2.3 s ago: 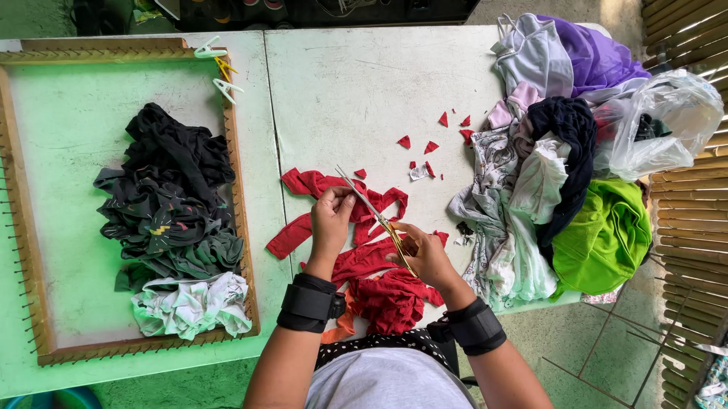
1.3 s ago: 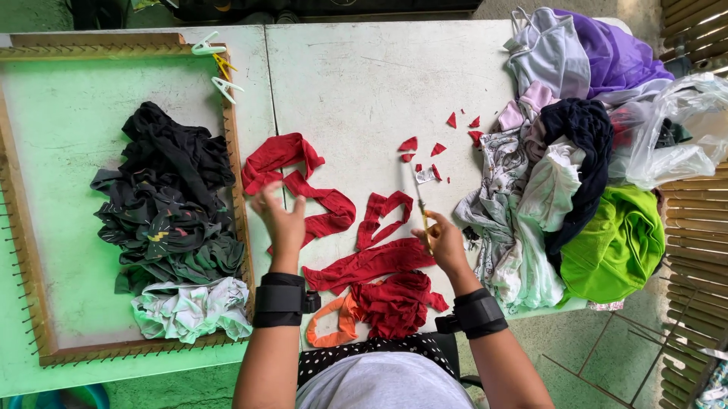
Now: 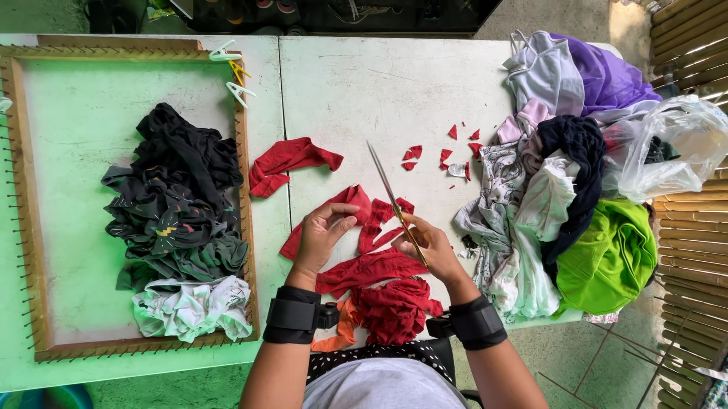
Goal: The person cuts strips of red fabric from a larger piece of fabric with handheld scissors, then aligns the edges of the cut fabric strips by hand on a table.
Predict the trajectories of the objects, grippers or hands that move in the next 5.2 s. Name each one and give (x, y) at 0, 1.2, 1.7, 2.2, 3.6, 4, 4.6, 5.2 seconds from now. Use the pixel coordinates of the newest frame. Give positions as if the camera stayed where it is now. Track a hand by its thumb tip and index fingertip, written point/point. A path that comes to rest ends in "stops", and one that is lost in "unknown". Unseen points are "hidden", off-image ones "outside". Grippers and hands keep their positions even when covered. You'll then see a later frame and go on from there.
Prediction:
gold-handled scissors: (397, 209) (388, 269) (390, 255) (400, 257) (396, 240) (403, 224) (402, 221) (390, 235)
red fabric strip: (339, 204) (321, 228) (324, 220) (330, 220) (316, 226) (316, 222) (306, 228) (306, 234)
left hand: (354, 220)/(356, 210) (360, 256)/(365, 229) (351, 241)/(358, 230) (353, 227)/(357, 221) (369, 212)/(360, 197) (382, 199)/(381, 199) (357, 200)/(354, 196) (360, 210)/(362, 207)
right hand: (398, 247)/(403, 216) (414, 311)/(395, 279) (400, 292)/(395, 269) (404, 303)/(407, 257) (401, 281)/(401, 249) (405, 266)/(409, 239) (400, 266)/(407, 231) (390, 278)/(397, 239)

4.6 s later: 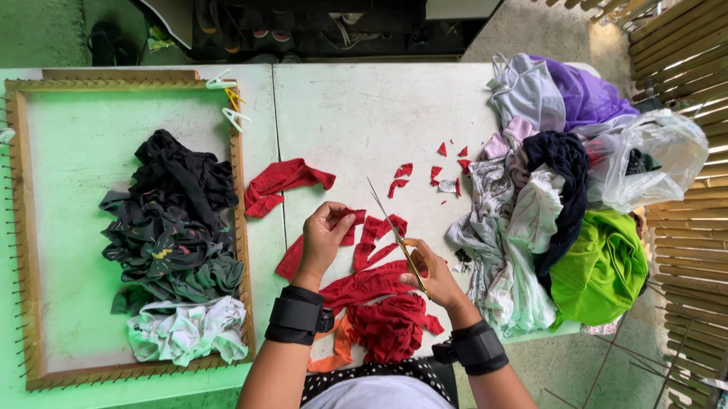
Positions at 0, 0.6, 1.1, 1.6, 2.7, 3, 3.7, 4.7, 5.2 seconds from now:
gold-handled scissors: (397, 234) (385, 248) (394, 241) (392, 203) (384, 255) (384, 255) (380, 247) (410, 233) (408, 235)
red fabric strip: (303, 244) (303, 250) (307, 244) (321, 233) (297, 253) (299, 251) (303, 244) (332, 220) (333, 217)
left hand: (352, 216)/(349, 212) (355, 225)/(357, 222) (361, 217)/(365, 215) (378, 233)/(377, 223) (351, 230)/(351, 228) (352, 231)/(352, 230) (360, 229)/(360, 227) (292, 204)/(269, 198) (349, 233)/(339, 221)
right hand: (396, 279)/(402, 245) (386, 291)/(393, 252) (391, 279)/(401, 247) (380, 237)/(394, 207) (379, 296)/(391, 255) (379, 292)/(389, 257) (380, 285)/(390, 255) (404, 265)/(415, 242) (404, 268)/(414, 244)

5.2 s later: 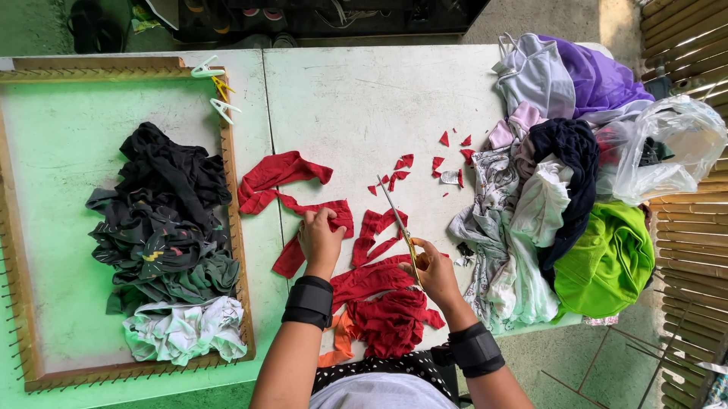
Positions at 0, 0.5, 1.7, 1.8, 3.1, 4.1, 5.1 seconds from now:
gold-handled scissors: (405, 232) (394, 236) (387, 264) (388, 264) (388, 212) (382, 258) (426, 217)
red fabric strip: (326, 214) (328, 222) (310, 243) (308, 242) (316, 238) (299, 246) (329, 229)
left hand: (344, 230)/(333, 218) (325, 236)/(301, 225) (354, 232)/(356, 228) (354, 232)/(355, 229) (372, 247)/(374, 238) (349, 230)/(350, 226) (313, 222)/(316, 224)
right hand: (400, 266)/(410, 241) (389, 269)/(400, 242) (385, 308)/(397, 262) (383, 306)/(396, 260) (377, 245)/(392, 216) (376, 295)/(389, 254) (418, 248)/(433, 225)

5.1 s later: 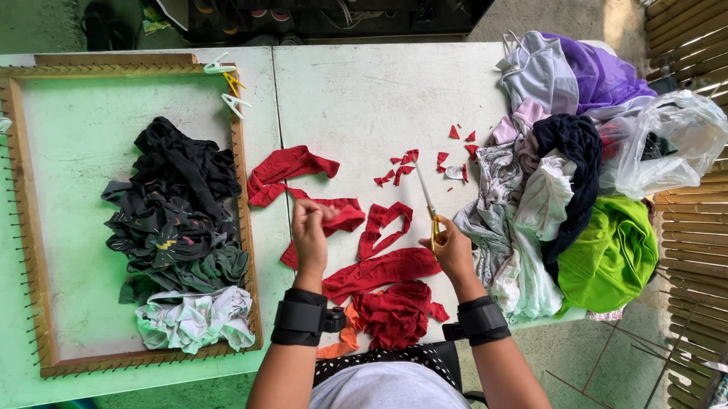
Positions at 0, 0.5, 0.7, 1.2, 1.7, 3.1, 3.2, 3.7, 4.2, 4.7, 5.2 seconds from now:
gold-handled scissors: (431, 210) (404, 221) (430, 198) (462, 186) (442, 185) (432, 198) stops
red fabric strip: (286, 162) (286, 162) (286, 162) (286, 162) (309, 190) (340, 188) (341, 192) (348, 186) (306, 187) stops
red fabric strip: (338, 216) (333, 226) (333, 226) (333, 226) (333, 226) (333, 226) (333, 226) (333, 226) (333, 226) (333, 245) (333, 235)
small red fabric scraps: (432, 160) (432, 160) (444, 156) (473, 135) (467, 139) stops
left hand: (321, 211)/(324, 213) (317, 206)/(316, 207) (325, 208)/(323, 210) (328, 181)/(328, 159) (369, 214)/(369, 205) (339, 225)/(318, 198) (348, 220)/(332, 182) (316, 216)/(313, 230) (296, 214)/(307, 232) (327, 217)/(327, 215) (322, 218)/(324, 214)
right hand: (423, 241)/(438, 218) (416, 250)/(410, 224) (437, 226)/(434, 199) (452, 212)/(463, 190) (439, 218)/(445, 192) (382, 209)/(374, 201) (387, 218)/(376, 212) (392, 180)/(392, 149) (338, 235)/(335, 227) (348, 234)/(342, 220) (353, 231)/(349, 210)

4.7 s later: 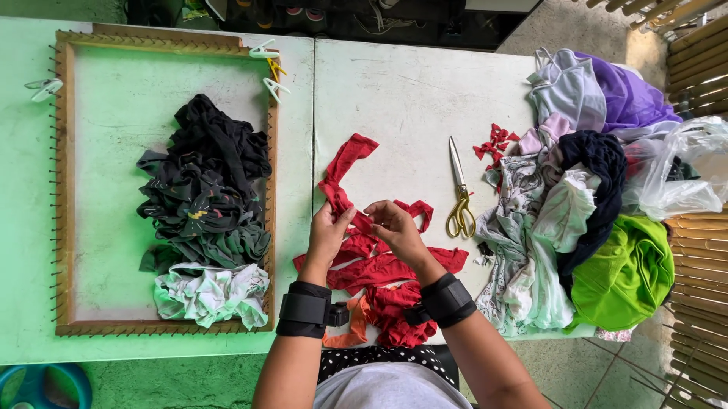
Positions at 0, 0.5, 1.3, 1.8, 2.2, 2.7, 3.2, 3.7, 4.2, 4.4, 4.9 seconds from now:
red fabric strip: (359, 233) (360, 223) (365, 217) (363, 221) (366, 230) (355, 230) (366, 232) (356, 228) (371, 227) (376, 227) (388, 229)
left hand: (353, 207)/(352, 206) (347, 207)/(349, 204) (326, 218)/(325, 205) (355, 202)/(366, 200) (363, 218)/(368, 205) (326, 202)/(312, 192) (345, 216)/(332, 207) (360, 223)/(347, 212) (371, 226)/(366, 219) (375, 230)/(376, 222) (392, 237)/(401, 214)
right hand: (371, 226)/(366, 212) (378, 223)/(376, 202) (396, 211)/(401, 183) (381, 225)/(382, 219) (374, 226)/(376, 223) (375, 249)/(378, 232) (400, 251)/(400, 230) (364, 234)/(365, 213) (389, 224)/(384, 223) (390, 219)/(385, 220) (407, 219)/(403, 218)

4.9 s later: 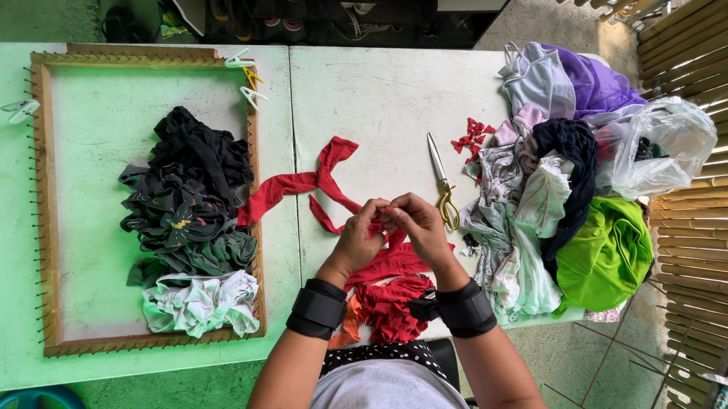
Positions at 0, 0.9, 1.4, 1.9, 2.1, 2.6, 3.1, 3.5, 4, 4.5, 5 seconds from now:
red fabric strip: (375, 220) (375, 233) (374, 231) (375, 235) stops
left hand: (381, 231)/(389, 207) (381, 221)/(381, 214) (374, 218)/(373, 216) (382, 221)/(378, 220) (370, 213)/(370, 212) (367, 213)/(371, 213) (371, 216)/(374, 216) (376, 226)/(379, 209) (371, 225)/(371, 222) stops
right hand: (395, 211)/(390, 211) (386, 218)/(382, 217) (389, 214)/(388, 213) (383, 211)/(380, 212) (380, 223)/(382, 208) (378, 229)/(377, 223) (386, 221)/(385, 219) (381, 224)/(378, 221) (379, 227)/(378, 222) (379, 224)/(376, 219) (379, 222)/(382, 217)

